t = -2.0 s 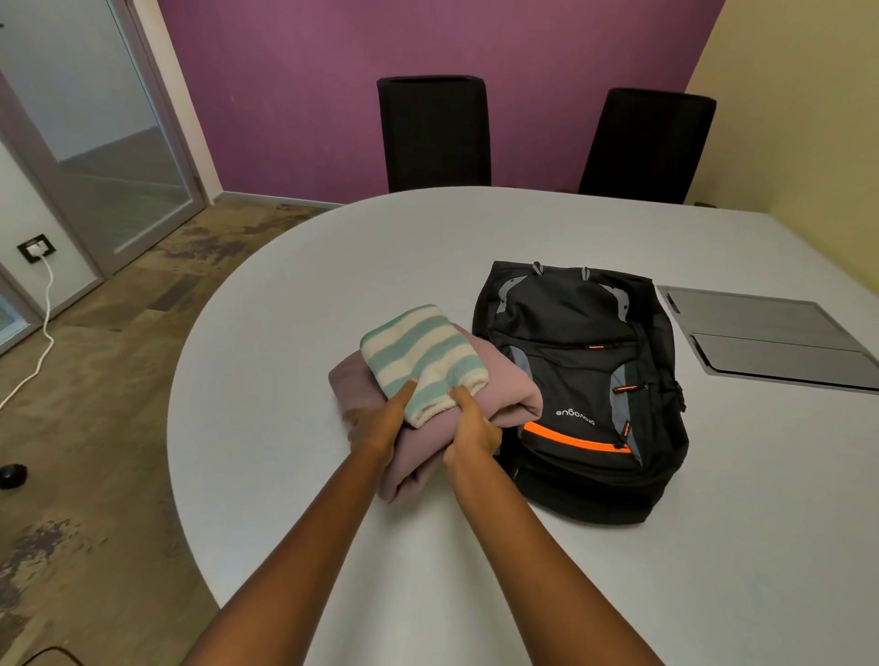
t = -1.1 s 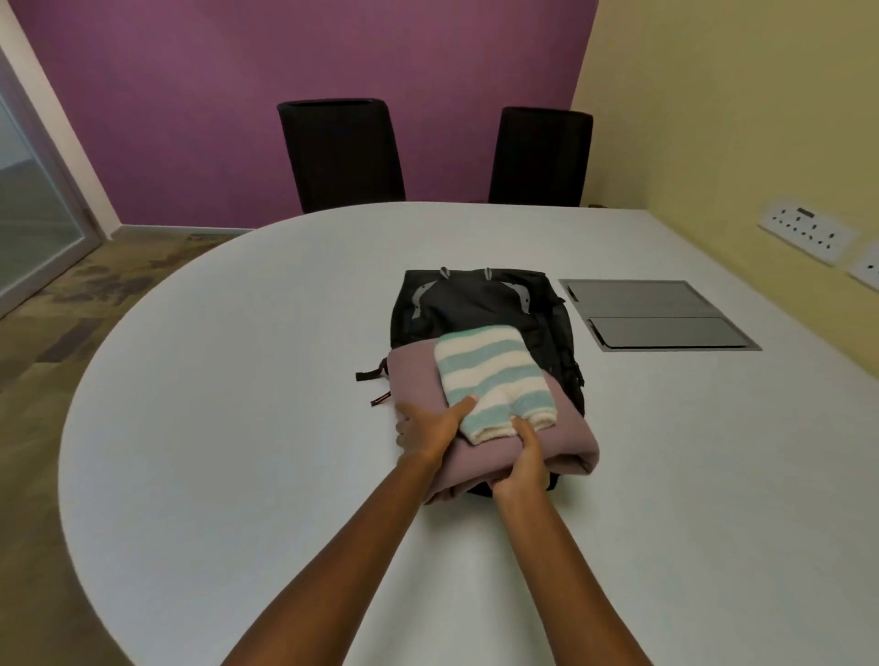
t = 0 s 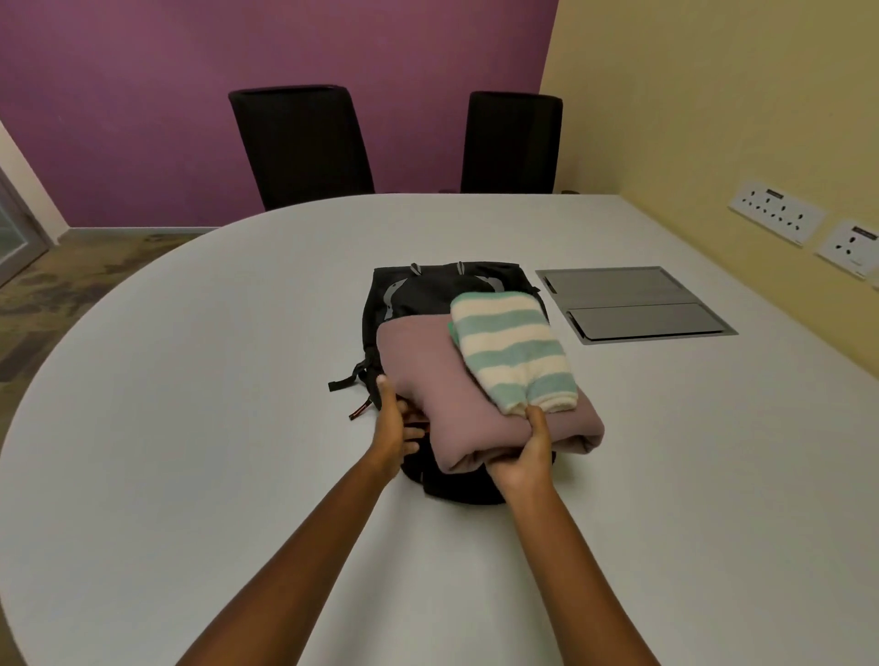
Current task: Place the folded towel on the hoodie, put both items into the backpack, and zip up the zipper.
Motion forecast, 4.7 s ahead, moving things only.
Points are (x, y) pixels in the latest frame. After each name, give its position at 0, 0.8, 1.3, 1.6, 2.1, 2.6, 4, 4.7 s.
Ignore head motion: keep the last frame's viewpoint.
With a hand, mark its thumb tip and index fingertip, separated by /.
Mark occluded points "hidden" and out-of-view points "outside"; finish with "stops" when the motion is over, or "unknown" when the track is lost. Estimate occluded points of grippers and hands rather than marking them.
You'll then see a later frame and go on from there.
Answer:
teal and white striped towel: (511, 350) (604, 313) (637, 306) (655, 307) (660, 304) (549, 404) (473, 389) (474, 351)
folded pink hoodie: (475, 389) (558, 358) (586, 351) (601, 354) (587, 338) (512, 413) (467, 417) (469, 386)
black backpack with orange stripe: (446, 371) (452, 368) (456, 365) (459, 367) (467, 370) (441, 344) (455, 340) (477, 326)
left hand: (389, 376)/(430, 400) (494, 445)/(471, 425) (489, 439)/(482, 444) (478, 389)/(475, 399) (473, 261)/(478, 259) (489, 222)/(493, 229) (476, 254)/(478, 261) (483, 215)/(490, 223)
right hand: (522, 398)/(514, 390) (597, 360)/(590, 355) (631, 359)/(628, 354) (657, 349)/(646, 353) (660, 369)/(635, 354) (540, 453)/(528, 437) (445, 513)/(454, 409) (451, 458)/(448, 381)

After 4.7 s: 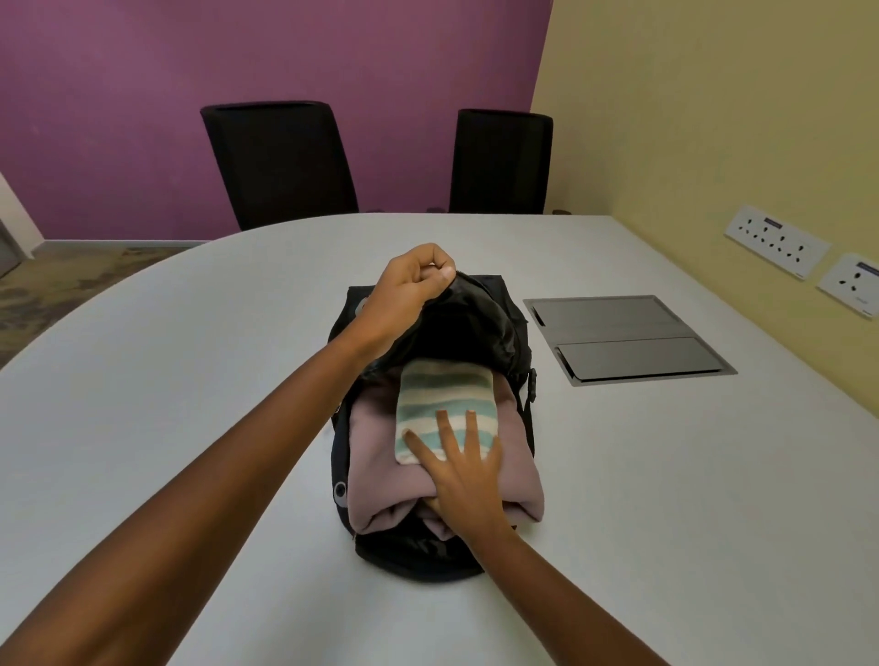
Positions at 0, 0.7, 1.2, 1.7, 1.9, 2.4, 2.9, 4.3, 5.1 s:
teal and white striped towel: (446, 409) (448, 396) (451, 383) (464, 356) (470, 352) hidden hidden hidden hidden
folded pink hoodie: (439, 450) (441, 434) (442, 424) (437, 392) (439, 386) hidden hidden hidden hidden
black backpack with orange stripe: (434, 412) (442, 392) (444, 389) (447, 378) (446, 374) (448, 392) (446, 400) stops
left hand: (448, 267)/(455, 280) (458, 296)/(462, 306) (462, 281)/(465, 292) (476, 284)/(479, 290) (477, 281)/(477, 288) (471, 361)/(471, 368) (421, 454)/(426, 460) (332, 445)/(337, 456) (354, 507)/(355, 517)
right hand: (416, 540)/(415, 445) (471, 517)/(431, 433) (463, 485)/(434, 423) (447, 420)/(429, 372) (436, 383)/(425, 350) (459, 432)/(448, 446) (419, 399)/(418, 371) (395, 423)/(405, 379) (386, 494)/(371, 462)

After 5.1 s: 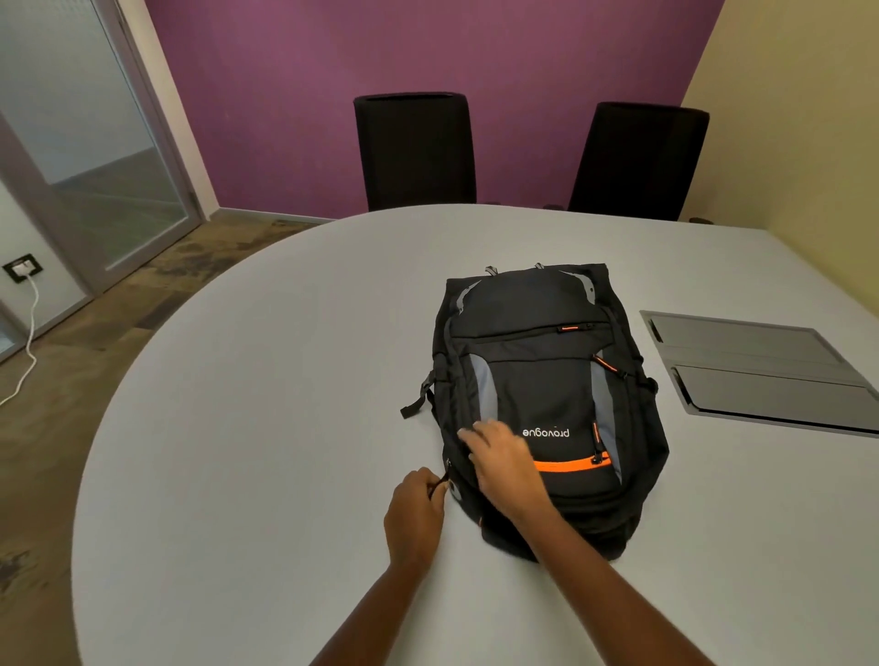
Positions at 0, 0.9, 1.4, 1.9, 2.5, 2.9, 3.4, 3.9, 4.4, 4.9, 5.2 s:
black backpack with orange stripe: (544, 401) (544, 400) (520, 395) (523, 397) (533, 401) (535, 403) (534, 405) (540, 404) (543, 401) (531, 405) (532, 404)
left hand: (440, 477)/(439, 487) (446, 449)/(441, 458) (404, 413)/(401, 419) (538, 548)/(522, 522) (542, 551)/(543, 523) (537, 531)/(533, 527) (543, 524)/(529, 515) (579, 490)/(552, 506) (608, 470)/(599, 460) (604, 491)/(578, 465) (579, 479)/(593, 485)
right hand: (471, 473)/(462, 440) (465, 516)/(464, 500) (559, 535)/(551, 538) (560, 535)/(548, 536) (614, 519)/(604, 518) (569, 549)/(558, 534) (614, 535)/(602, 529) (615, 537)/(607, 532) (616, 528)/(610, 521) (598, 551)/(593, 547) (594, 538)/(591, 537)

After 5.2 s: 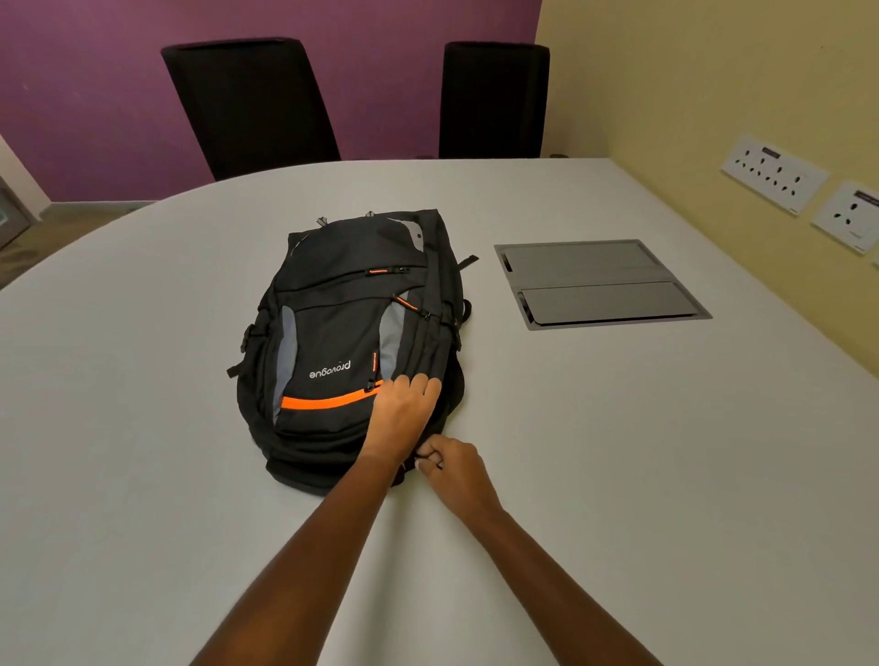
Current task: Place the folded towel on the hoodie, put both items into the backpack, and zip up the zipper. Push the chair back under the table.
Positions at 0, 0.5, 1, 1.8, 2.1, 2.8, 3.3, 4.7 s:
left hand: (408, 405)/(417, 407) (390, 463)/(369, 456) (377, 448)/(367, 454) (445, 400)/(430, 352) (435, 409)/(425, 391) (453, 405)/(439, 381) (433, 411)/(407, 397) outside/(356, 622)
right hand: (420, 454)/(420, 454) (398, 455)/(402, 458) (450, 407)/(452, 414) (462, 387)/(463, 387) (471, 363)/(472, 367) (475, 331)/(477, 335) (440, 370)/(434, 384) outside/(414, 633)

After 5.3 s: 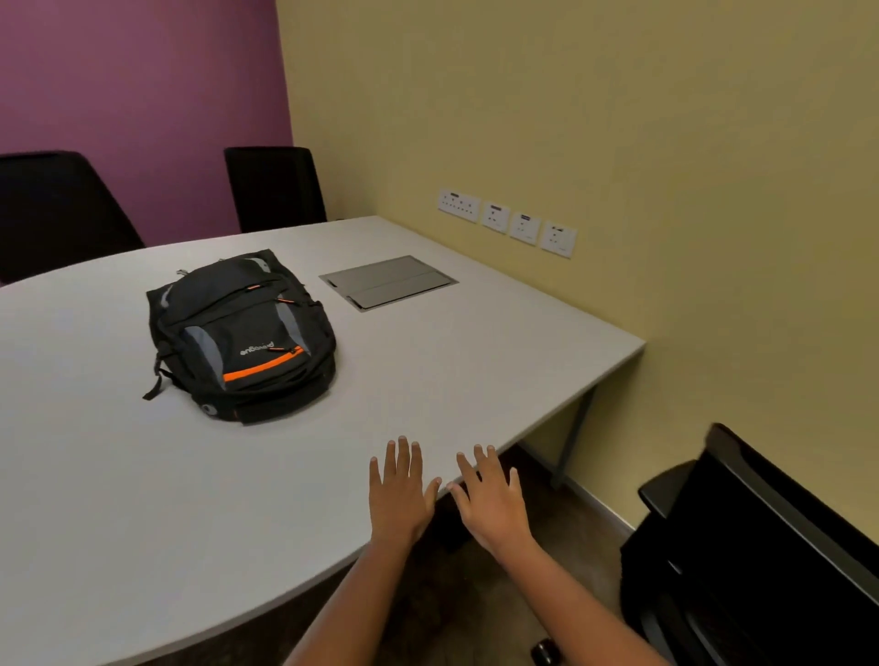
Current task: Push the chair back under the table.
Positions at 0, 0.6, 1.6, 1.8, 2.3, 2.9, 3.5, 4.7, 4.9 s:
black wheeled office chair: (762, 570) (762, 570) outside outside outside outside outside outside outside
left hand: (438, 473)/(414, 435) (688, 515)/(634, 435) outside/(844, 521) outside/(823, 532) outside/(802, 587) outside outside outside/(806, 639) outside/(767, 592)
right hand: (448, 473)/(461, 443) (667, 552)/(693, 504) outside outside outside outside outside outside outside

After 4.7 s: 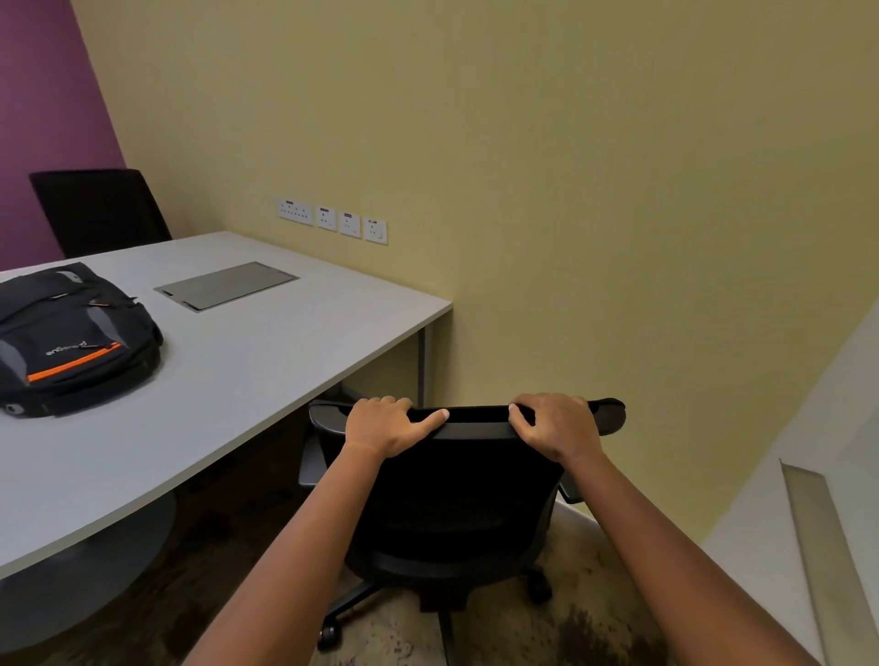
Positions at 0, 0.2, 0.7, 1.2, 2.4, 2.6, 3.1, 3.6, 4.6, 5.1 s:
black wheeled office chair: (453, 501) (457, 476) (461, 425) (488, 400) (495, 419) (488, 414) (457, 408) (448, 385) (381, 368) (371, 355)
left hand: (444, 412)/(409, 411) (448, 393)/(404, 399) (450, 357)/(412, 374) (468, 339)/(436, 364) (461, 360)/(433, 391) (449, 360)/(431, 388) (433, 350)/(403, 377) (428, 331)/(389, 362) (352, 315)/(318, 343) (341, 305)/(309, 329)
right hand: (516, 404)/(508, 397) (514, 382)/(507, 381) (511, 337)/(501, 346) (523, 316)/(507, 328) (518, 341)/(503, 351) (510, 335)/(494, 349) (473, 324)/(457, 334) (451, 312)/(434, 329) (384, 298)/(371, 311) (373, 290)/(358, 304)

